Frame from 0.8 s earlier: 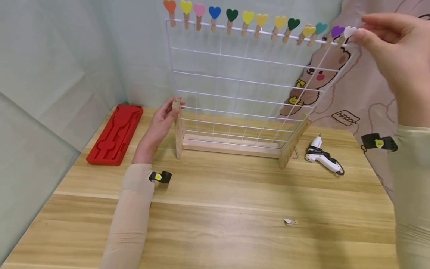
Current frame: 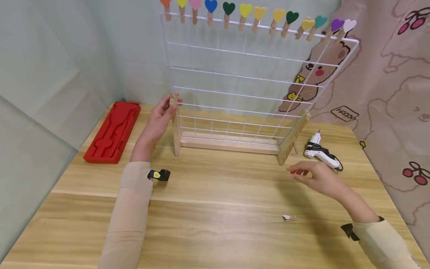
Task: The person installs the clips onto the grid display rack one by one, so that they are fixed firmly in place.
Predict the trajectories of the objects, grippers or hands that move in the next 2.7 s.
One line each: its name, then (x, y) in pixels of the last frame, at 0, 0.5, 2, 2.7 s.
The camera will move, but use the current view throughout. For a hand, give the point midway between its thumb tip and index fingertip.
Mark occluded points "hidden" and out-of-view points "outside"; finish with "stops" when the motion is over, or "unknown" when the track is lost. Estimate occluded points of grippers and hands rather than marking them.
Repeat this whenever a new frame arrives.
white heart wooden clip: (289, 218) (287, 218) (281, 171) (385, 22)
right hand: (284, 174) (279, 219) (269, 172) (375, 25)

